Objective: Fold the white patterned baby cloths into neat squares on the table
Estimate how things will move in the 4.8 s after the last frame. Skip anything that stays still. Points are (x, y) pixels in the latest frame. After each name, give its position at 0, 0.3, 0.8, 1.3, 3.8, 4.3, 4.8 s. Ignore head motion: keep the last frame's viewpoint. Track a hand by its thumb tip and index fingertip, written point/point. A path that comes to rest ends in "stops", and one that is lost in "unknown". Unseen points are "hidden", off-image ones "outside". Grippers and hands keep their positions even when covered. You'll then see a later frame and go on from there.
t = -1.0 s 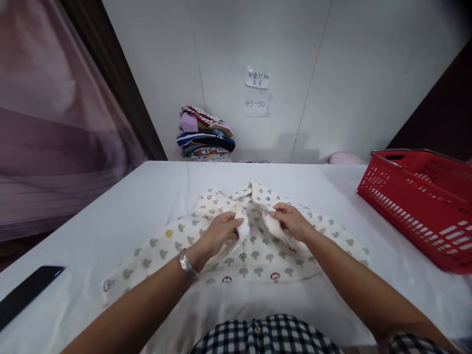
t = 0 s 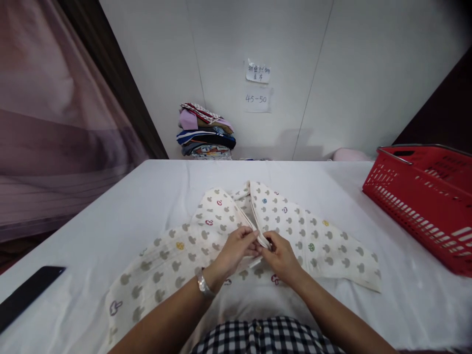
white mushroom-patterned baby cloth: (251, 234) (250, 240) (256, 239) (257, 240) (272, 225) (260, 200) (257, 119)
left hand: (260, 231)/(257, 238) (237, 194)/(236, 198) (239, 196)/(236, 193) (240, 199)/(236, 191) unknown
right hand: (261, 247)/(259, 243) (262, 254)/(260, 254) (262, 258)/(262, 260) (264, 262)/(263, 263) (389, 135)/(388, 133) (346, 148)/(346, 148) (377, 101)/(380, 97)

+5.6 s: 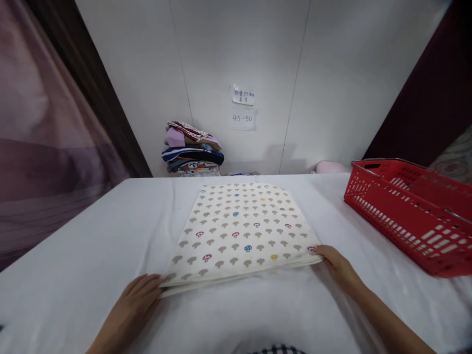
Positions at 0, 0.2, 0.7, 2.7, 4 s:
left hand: (160, 297)/(164, 292) (157, 303)/(161, 299) (162, 315)/(171, 307) (208, 236)/(205, 226) (209, 234)/(205, 226)
right hand: (322, 257)/(313, 252) (324, 262)/(314, 256) (322, 270)/(309, 264) (278, 192)/(278, 187) (254, 202)/(253, 202)

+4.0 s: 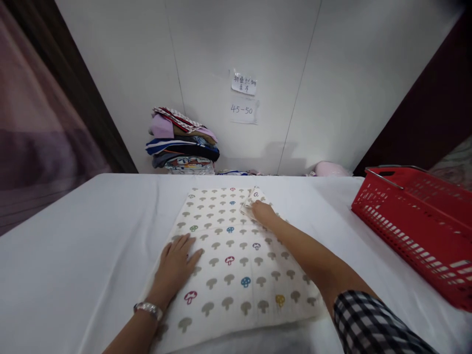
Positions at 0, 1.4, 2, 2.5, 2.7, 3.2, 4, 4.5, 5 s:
white mushroom-patterned baby cloth: (237, 246) (241, 244) (241, 244) (241, 243) (241, 243) (240, 243) (240, 249) (241, 260) (242, 263)
left hand: (199, 251)/(195, 239) (197, 254)/(194, 240) (194, 193)/(187, 197) (193, 198)/(187, 192) (198, 208)/(195, 200) (199, 223)/(198, 214) (199, 336)/(204, 307) (236, 335)/(241, 315) (242, 331)/(245, 319)
right hand: (254, 210)/(253, 209) (293, 194)/(288, 192) (287, 193)/(288, 194) unknown

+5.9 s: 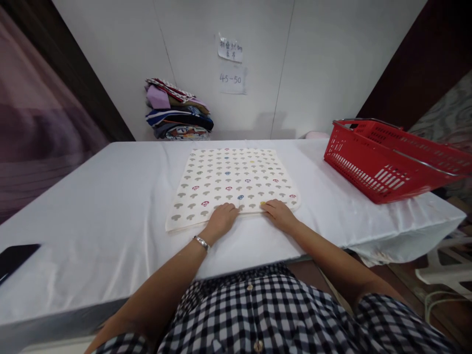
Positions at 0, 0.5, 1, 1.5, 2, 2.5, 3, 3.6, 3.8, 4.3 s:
left hand: (237, 213)/(236, 215) (238, 215)/(239, 214) (236, 218)/(239, 217) (198, 225)/(202, 221) (184, 223)/(196, 219) (182, 226)/(195, 222) (175, 207)/(175, 205) (176, 190)/(173, 191) (176, 190)/(172, 190) (214, 208)/(215, 202)
right hand: (264, 212)/(260, 209) (262, 212)/(257, 212) (251, 216)/(246, 213) (251, 216)/(242, 214) (249, 216)/(240, 217) (240, 218)/(233, 220) (230, 217)/(224, 220) (211, 226)/(208, 226) (209, 226)/(207, 224) (216, 225)/(215, 224)

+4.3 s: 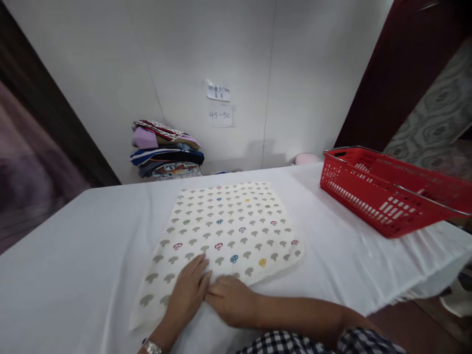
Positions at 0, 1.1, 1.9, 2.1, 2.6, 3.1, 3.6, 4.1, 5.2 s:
left hand: (209, 273)/(210, 261) (241, 291)/(246, 284) (239, 290)/(247, 285) (239, 290)/(246, 285) (239, 290)/(246, 287) (211, 300)/(229, 289) (202, 302)/(222, 289) (157, 318)/(179, 300) (163, 310)/(180, 291)
right hand: (212, 303)/(210, 300) (299, 243)/(302, 251) (299, 239)/(304, 251) (299, 242)/(305, 253) (301, 254)/(305, 256) (307, 260)/(305, 239) (280, 281)/(269, 265) (285, 288)/(273, 270) (262, 277)/(248, 272)

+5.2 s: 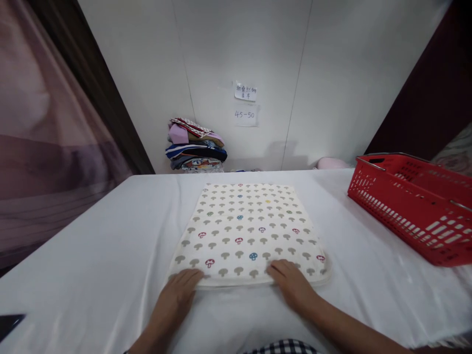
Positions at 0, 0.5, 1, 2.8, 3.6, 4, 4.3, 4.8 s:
white mushroom-patterned baby cloth: (248, 229) (247, 230) (248, 255) (245, 224) (248, 221) (248, 235) stops
left hand: (188, 288)/(202, 275) (168, 286)/(175, 277) (163, 277)/(166, 279) unknown
right hand: (280, 278)/(265, 270) (327, 275)/(313, 272) (352, 282)/(340, 285) (298, 203)/(302, 199) (307, 223)/(312, 217) (312, 219)/(315, 211) (272, 206)/(267, 203) (260, 211)/(256, 205)

